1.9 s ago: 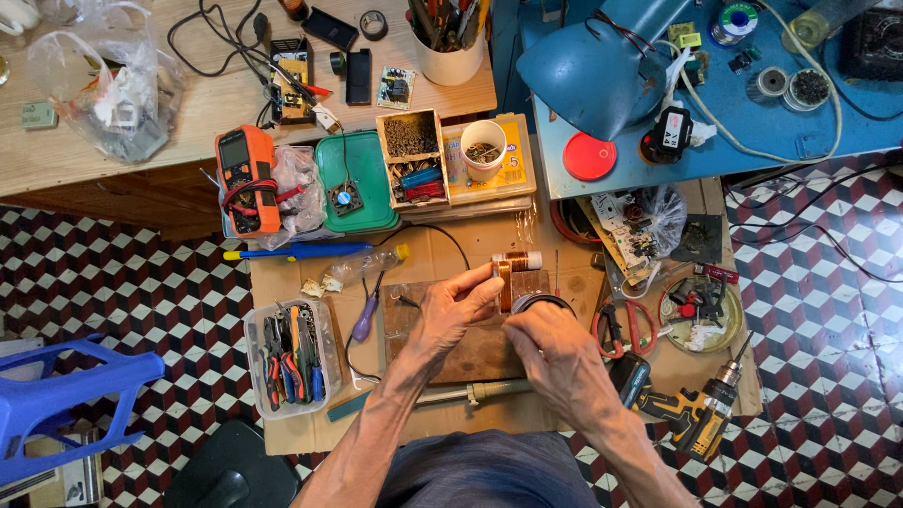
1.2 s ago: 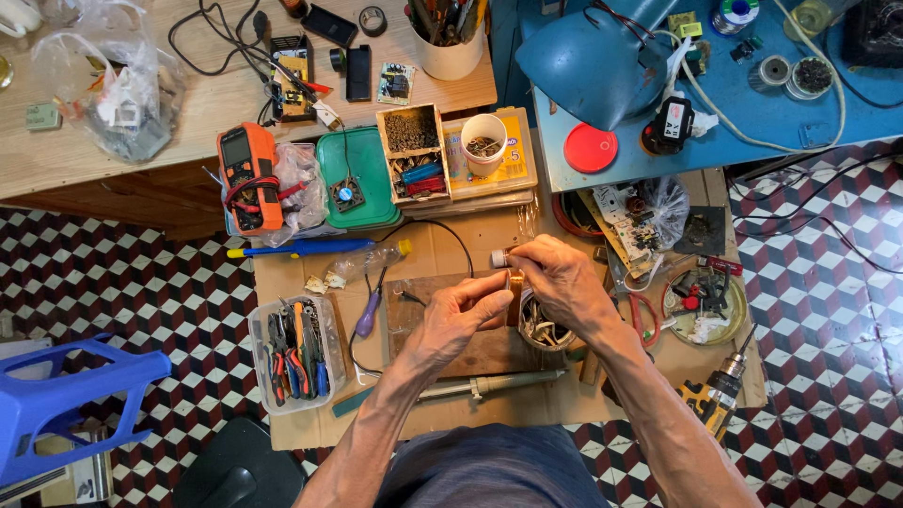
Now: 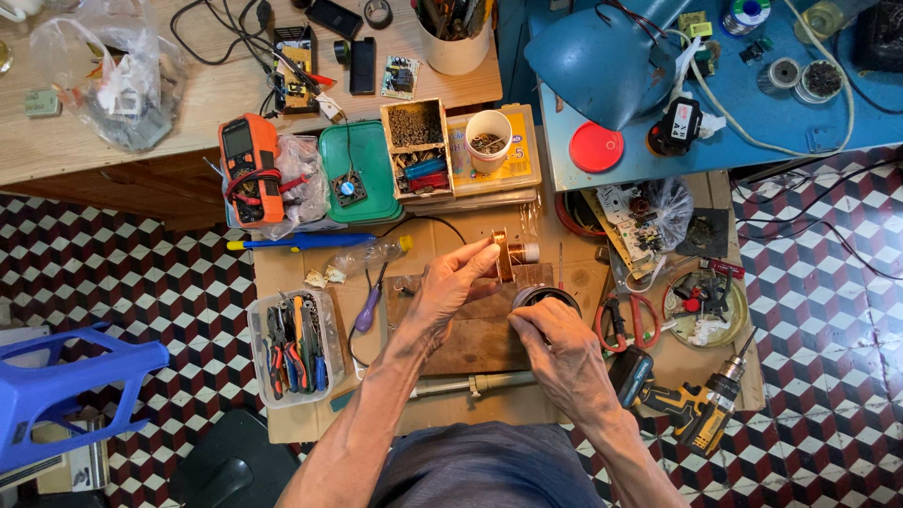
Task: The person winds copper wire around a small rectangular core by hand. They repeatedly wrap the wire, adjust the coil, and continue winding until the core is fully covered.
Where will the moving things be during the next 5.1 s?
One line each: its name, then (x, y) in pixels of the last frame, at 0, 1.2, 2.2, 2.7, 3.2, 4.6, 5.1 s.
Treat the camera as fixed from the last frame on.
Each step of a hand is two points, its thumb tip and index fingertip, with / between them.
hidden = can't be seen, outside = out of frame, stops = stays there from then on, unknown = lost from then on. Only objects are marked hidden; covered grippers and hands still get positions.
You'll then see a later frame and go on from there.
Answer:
small rectangular core wound with copper wire: (502, 258) (510, 280) (519, 298) (504, 280) (501, 271) (500, 280) (500, 270)
left hand: (492, 253)/(499, 241) (501, 275)/(510, 260) (504, 294)/(516, 278) (494, 280)/(504, 263) (485, 265)/(493, 247) (486, 277)/(492, 260) (470, 268)/(485, 243)
right hand: (516, 322)/(518, 315) (521, 276)/(523, 266) (520, 252)/(513, 247) (516, 296)/(514, 282) (511, 326)/(509, 318) (513, 313)/(513, 307) (518, 302)/(510, 308)

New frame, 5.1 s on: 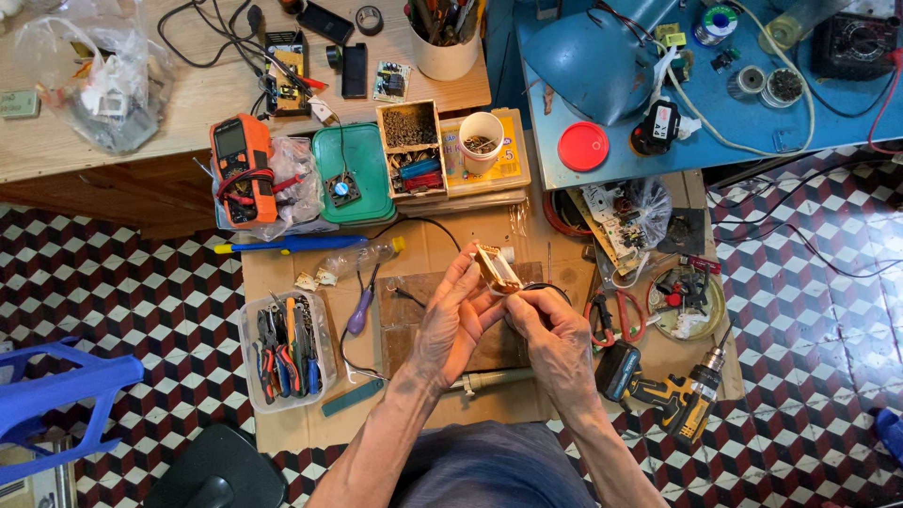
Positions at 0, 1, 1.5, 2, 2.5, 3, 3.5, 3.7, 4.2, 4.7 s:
small rectangular core wound with copper wire: (497, 270) (488, 302) (503, 304) (500, 295) (502, 297) (502, 291) (497, 263) (499, 261) (497, 257) (509, 283)
left hand: (469, 268)/(481, 244) (503, 289)/(501, 268) (500, 289)/(510, 280) (497, 294)/(497, 271) (500, 295)/(498, 273) (493, 288)/(501, 269) (489, 251)/(493, 245) (493, 251)/(496, 243) (492, 248)/(495, 238) (507, 282)/(503, 254)
right hand: (515, 300)/(507, 306) (503, 337)/(504, 313) (518, 298)/(521, 286) (520, 266)/(522, 254) (516, 261)/(518, 251) (513, 275)/(506, 279) (519, 311)/(517, 314) (518, 312)/(517, 314) (518, 314)/(517, 313) (529, 256)/(533, 252)

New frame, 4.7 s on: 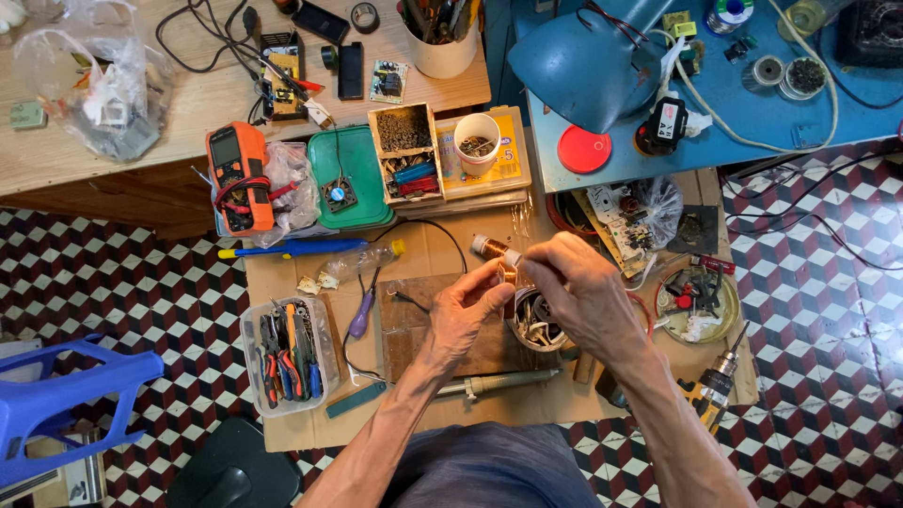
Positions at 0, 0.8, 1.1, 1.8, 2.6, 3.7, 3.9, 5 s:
small rectangular core wound with copper wire: (508, 292) (506, 293) (501, 290) (506, 272) (508, 289) (500, 272) (500, 270) (512, 289)
left hand: (506, 292)/(503, 262) (500, 295)/(503, 265) (485, 282)/(500, 264) (496, 258)/(509, 258) (505, 286)/(504, 262) (487, 261)/(502, 253) (491, 257)/(502, 253) (509, 283)/(511, 265)
right hand: (527, 268)/(531, 264) (515, 257)/(515, 256) (510, 280)/(502, 287) (522, 315)/(516, 315) (520, 259)/(523, 254) (515, 296)/(511, 300) (519, 309)/(514, 311) (522, 262)/(529, 256)

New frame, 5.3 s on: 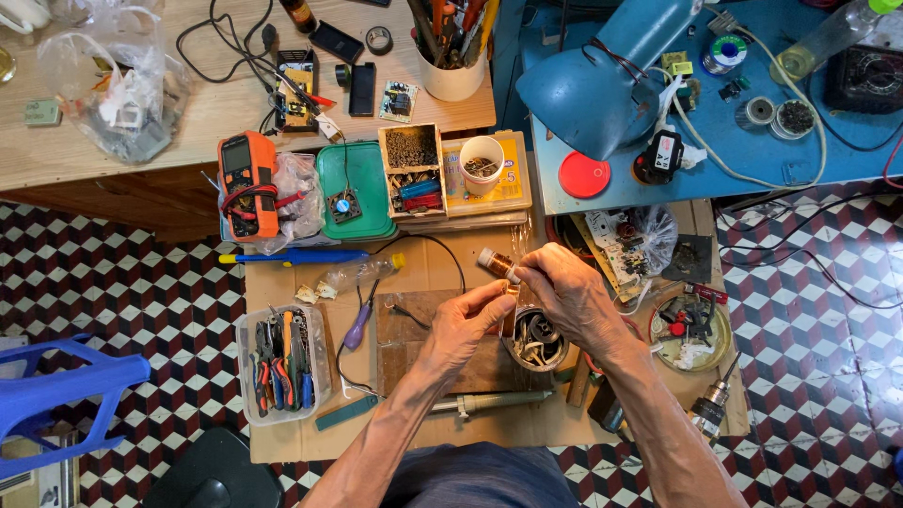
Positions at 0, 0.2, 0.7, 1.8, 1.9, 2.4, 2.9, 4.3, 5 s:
small rectangular core wound with copper wire: (509, 308) (513, 309) (514, 314) (498, 269) (498, 267) (508, 248) (510, 249) (539, 287) (518, 266)
left hand: (508, 301)/(511, 282) (510, 305)/(511, 284) (512, 310)/(512, 289) (470, 255)/(500, 251) (470, 254)/(501, 248) (481, 241)/(502, 239) (490, 237)/(502, 242) (536, 286)/(532, 263) (507, 255)/(516, 249)
right hand: (521, 275)/(528, 268) (524, 275)/(529, 268) (528, 272)/(535, 268) (529, 293)/(528, 294) (534, 291)/(533, 291) (538, 281)/(537, 282) (548, 281)/(544, 285) (550, 248)/(552, 246) (542, 300)/(540, 303)

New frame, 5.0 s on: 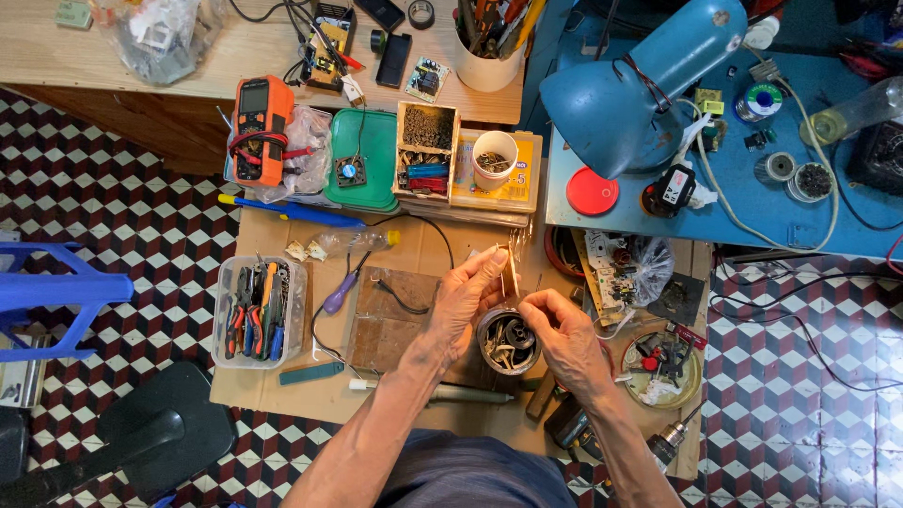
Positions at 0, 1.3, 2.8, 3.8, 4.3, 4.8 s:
small rectangular core wound with copper wire: (508, 271) (509, 298) (496, 232) (502, 250) (507, 272) (508, 274)
left hand: (498, 257)/(509, 254) (508, 294)/(510, 273) (472, 217)/(488, 218) (500, 240)/(499, 224) (505, 274)/(510, 248) (494, 269)/(509, 250)
right hand: (525, 310)/(523, 312) (526, 266)/(535, 261) (520, 278)/(521, 281) (531, 280)/(527, 290) (526, 230)/(532, 230) (523, 250)/(521, 257)

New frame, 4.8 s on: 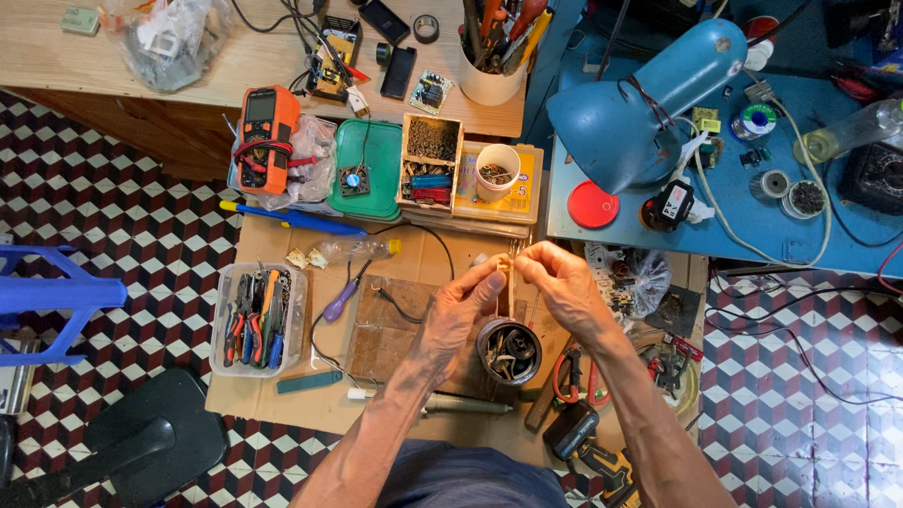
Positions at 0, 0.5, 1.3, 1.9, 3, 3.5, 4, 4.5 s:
small rectangular core wound with copper wire: (505, 285) (494, 272) (499, 268) (480, 253) (484, 247) (485, 253) (507, 290) (511, 293)
left hand: (493, 280)/(506, 261) (470, 256)/(488, 256) (491, 254)/(496, 246) (468, 244)/(472, 238) (473, 236)/(475, 231) (477, 244)/(475, 234) (500, 289)/(506, 266) (507, 293)/(512, 269)
right hand: (520, 262)/(517, 269) (519, 305)/(518, 305) (520, 313)/(520, 315) (540, 308)/(527, 297) (542, 300)/(543, 277) (527, 307)/(528, 302) (518, 263)/(521, 253) (524, 262)/(527, 257)

